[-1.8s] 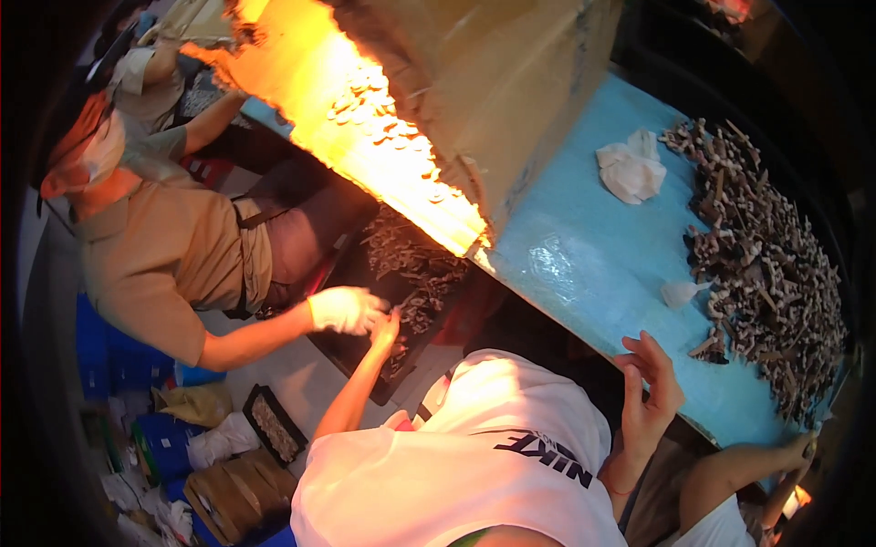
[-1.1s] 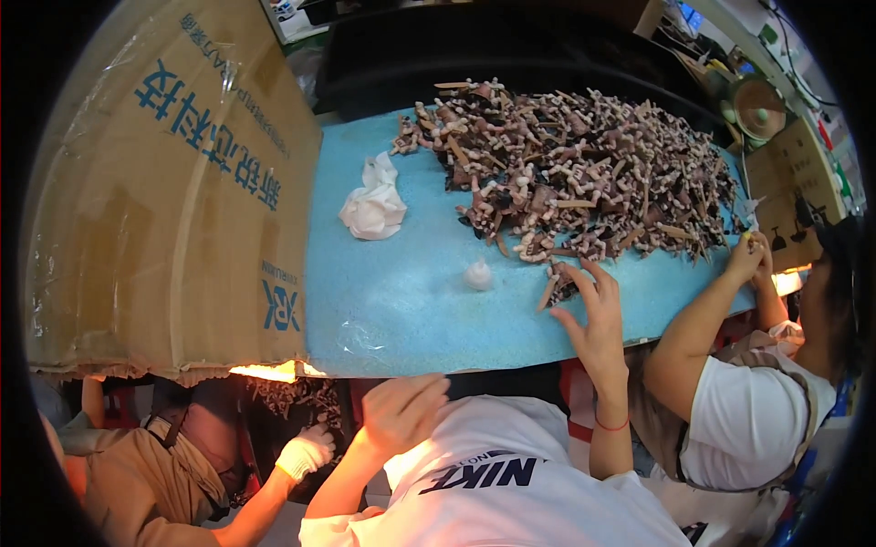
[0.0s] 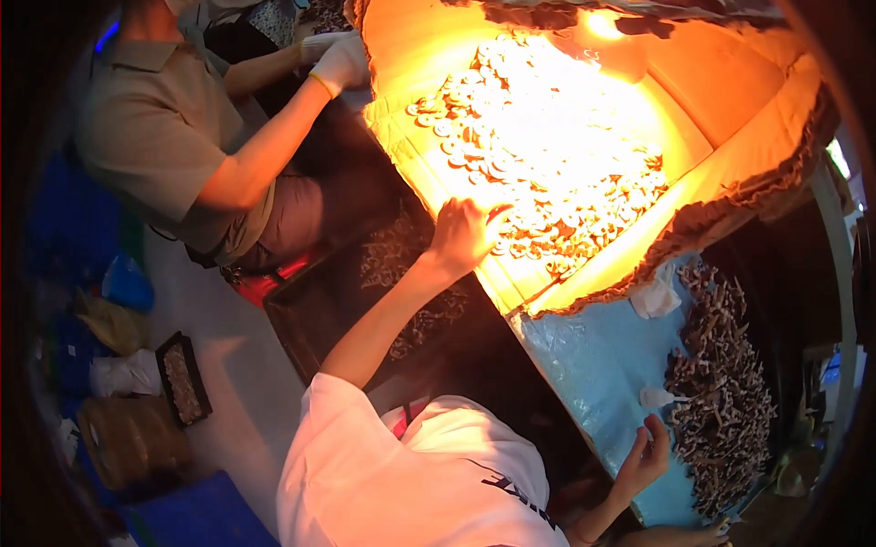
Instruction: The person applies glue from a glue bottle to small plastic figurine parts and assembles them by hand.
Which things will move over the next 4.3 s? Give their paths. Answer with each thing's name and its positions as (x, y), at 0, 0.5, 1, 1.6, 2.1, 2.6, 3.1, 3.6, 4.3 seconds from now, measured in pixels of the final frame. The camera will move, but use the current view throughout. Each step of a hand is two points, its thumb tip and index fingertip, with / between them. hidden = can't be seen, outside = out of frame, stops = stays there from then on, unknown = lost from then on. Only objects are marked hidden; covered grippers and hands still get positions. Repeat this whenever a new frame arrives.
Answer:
translucent glue bottle: (656, 398) (656, 398) (656, 398) (656, 398) (656, 398) (648, 395) (683, 508) (671, 505) (673, 496)
plastic figurine with sword: (663, 446) (663, 446) (663, 446) (663, 446) (663, 446) (663, 446) (663, 446) (655, 439) (641, 427)
left hand: (493, 218)/(503, 211) (553, 182)/(562, 179) (548, 184)/(549, 183) (579, 383)/(591, 374) (609, 388)/(615, 380) (596, 353)/(608, 349) (648, 450)/(662, 444) (633, 453)/(654, 441) (633, 418)/(634, 415)
right hand: (647, 433)/(653, 420) (650, 434)/(657, 421) (642, 424)/(651, 416) (643, 446)/(651, 437) (648, 429)/(670, 417) (634, 401)/(652, 392) (671, 505)/(681, 501) (659, 501)/(669, 499) (671, 504)/(665, 486)

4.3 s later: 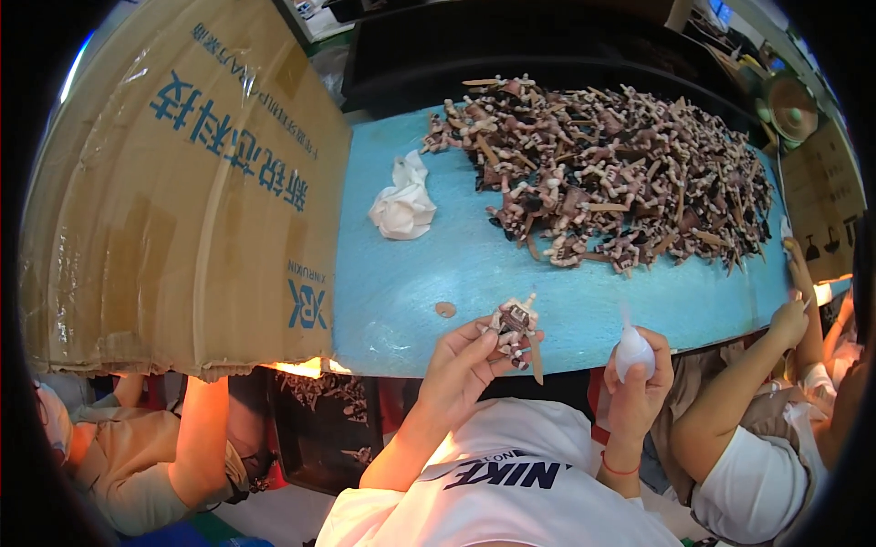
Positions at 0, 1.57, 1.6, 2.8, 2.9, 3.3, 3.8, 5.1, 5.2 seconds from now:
translucent glue bottle: (634, 353) (591, 404) (591, 404) (599, 398) (594, 399) (593, 402) (601, 400) (595, 405) (594, 405)
plastic figurine with sword: (515, 327) (477, 351) (477, 351) (479, 357) (480, 357) (479, 357) hidden hidden hidden
left hand: (491, 333)/(509, 314) (489, 369)/(458, 343) (489, 369)/(458, 343) (493, 378)/(461, 348) stops
right hand: (638, 365)/(628, 336) (571, 420)/(605, 383) (570, 420)/(604, 383) (582, 414)/(611, 378) (573, 416)/(607, 379) (566, 417)/(599, 384) (576, 416)/(611, 382) (567, 424)/(603, 387) (568, 424)/(605, 386)

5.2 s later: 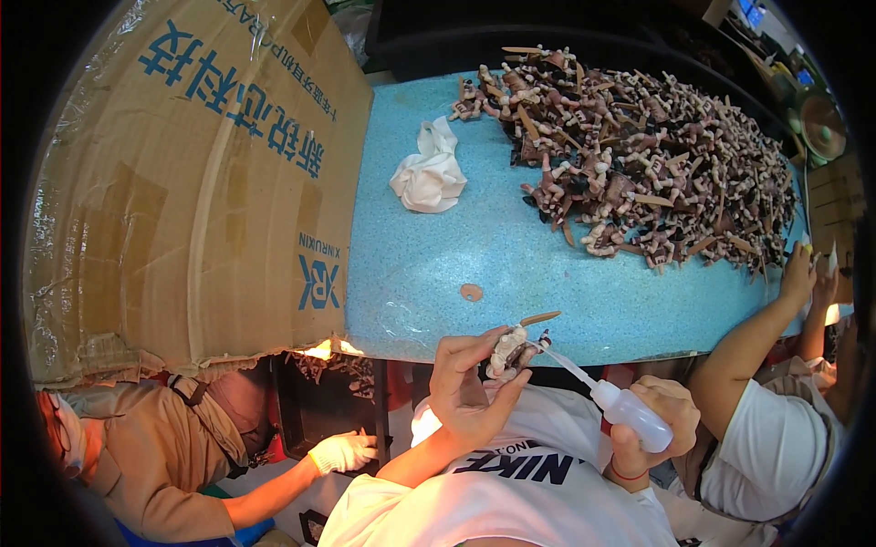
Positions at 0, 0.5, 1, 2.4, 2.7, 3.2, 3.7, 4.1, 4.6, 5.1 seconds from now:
translucent glue bottle: (632, 416) (627, 426) (623, 428) (637, 406) (649, 338) (543, 270) stops
plastic figurine with sword: hidden (513, 353) (513, 352) (509, 355) (467, 329) (394, 320) (425, 351) (463, 347) (483, 349) (481, 350)
small round tan plastic piece: (471, 293) (471, 293) (471, 293) (471, 293) (471, 293) (471, 293) (487, 328) (505, 369) (503, 371) (494, 366)
right hand: (601, 432)/(642, 394) (599, 446)/(635, 405) (588, 446)/(626, 405) (609, 432)/(646, 392) (637, 351)/(641, 322) (562, 281)/(574, 262) (482, 301)/(476, 286) (517, 364)/(509, 343) (517, 371)/(512, 349) (508, 364)/(512, 350)

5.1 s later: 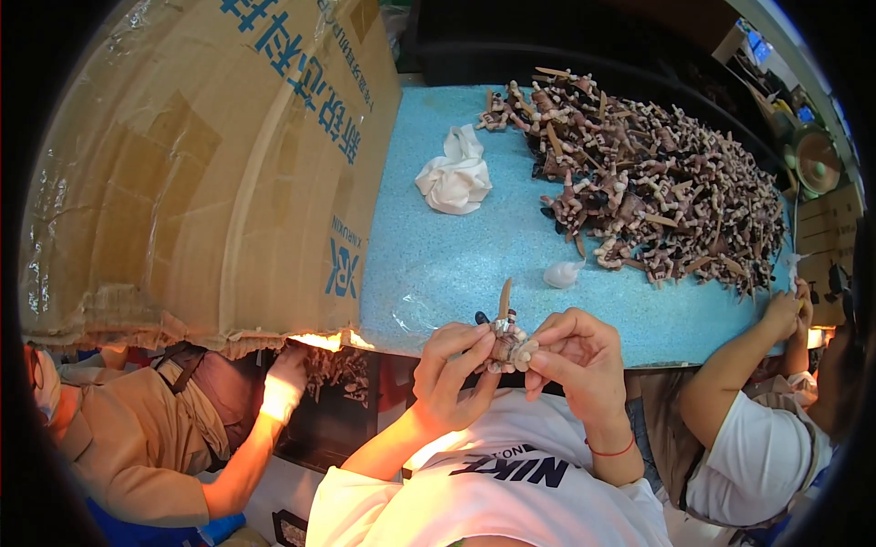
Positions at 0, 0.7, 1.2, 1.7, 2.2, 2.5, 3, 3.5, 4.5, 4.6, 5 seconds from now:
plastic figurine with sword: (504, 345) (507, 343) (515, 348) (528, 355) (527, 353) (532, 351) (533, 354) (528, 330) (545, 353) (546, 351) (539, 360)
small round tan plastic piece: (524, 356) (526, 356) (530, 370) (547, 378) (544, 377) (552, 376) (551, 382) (505, 335) (514, 353) (519, 364) (534, 384)
left hand: (490, 360)/(490, 341) (486, 358)/(494, 336) (510, 374)/(508, 333) (526, 379)/(525, 339) (528, 376)/(529, 334) (523, 379)/(531, 333) (525, 384)/(534, 337) (496, 340)/(521, 309) (509, 360)/(553, 331) (525, 375)/(545, 327) (550, 392)/(543, 332)
right hand: (534, 357)/(537, 343) (536, 356)/(536, 345) (538, 367)/(534, 357) (553, 368)/(552, 357) (545, 368)/(552, 358) (554, 367)/(555, 356) (562, 367)/(555, 355) (568, 347)/(572, 337) (564, 387)/(583, 361) (575, 380)/(615, 334) (551, 387)/(575, 313)

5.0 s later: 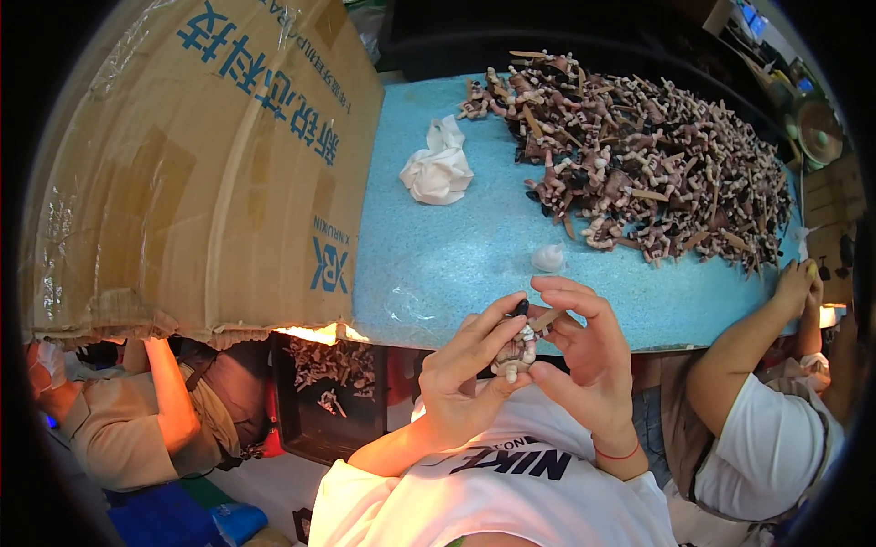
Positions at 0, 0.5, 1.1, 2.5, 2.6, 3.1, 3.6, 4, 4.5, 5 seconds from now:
plastic figurine with sword: (517, 346) (525, 342) (538, 339) (542, 357) (544, 354) (541, 340) (538, 349) (544, 351) (546, 365) (545, 363)
small round tan plastic piece: (508, 371) hidden hidden hidden hidden (502, 338) hidden hidden hidden hidden
left hand: (531, 378)/(521, 317) (539, 374)/(528, 310) (537, 377)/(552, 320) (527, 384)/(549, 335) (531, 381)/(551, 331) (505, 348)/(542, 311) (488, 320)/(546, 320) (498, 317)/(557, 323) (501, 338)/(561, 337) (497, 326)/(557, 346)
right hand: (532, 373)/(551, 296) (536, 364)/(567, 272) (554, 360)/(605, 250) (553, 384)/(617, 267) (557, 381)/(618, 264) (587, 384)/(633, 263) (553, 377)/(571, 320) (555, 371)/(579, 316) (555, 388)/(576, 345) (552, 378)/(582, 335)

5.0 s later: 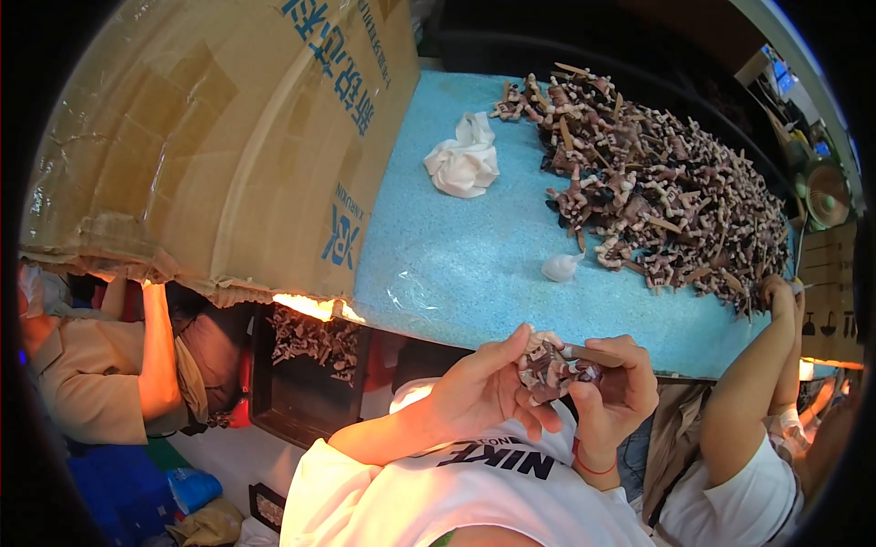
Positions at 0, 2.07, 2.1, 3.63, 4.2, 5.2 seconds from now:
left hand: (509, 326)/(563, 353) (382, 367)/(384, 361) (402, 367)/(405, 362) (306, 165)/(310, 158) (317, 94)/(313, 98) (298, 151)/(301, 141)
right hand: (557, 383)/(592, 345) (586, 332)/(578, 334) (589, 328)/(579, 332) (535, 335)/(529, 328) (531, 336)/(524, 329) (528, 342)/(521, 335)

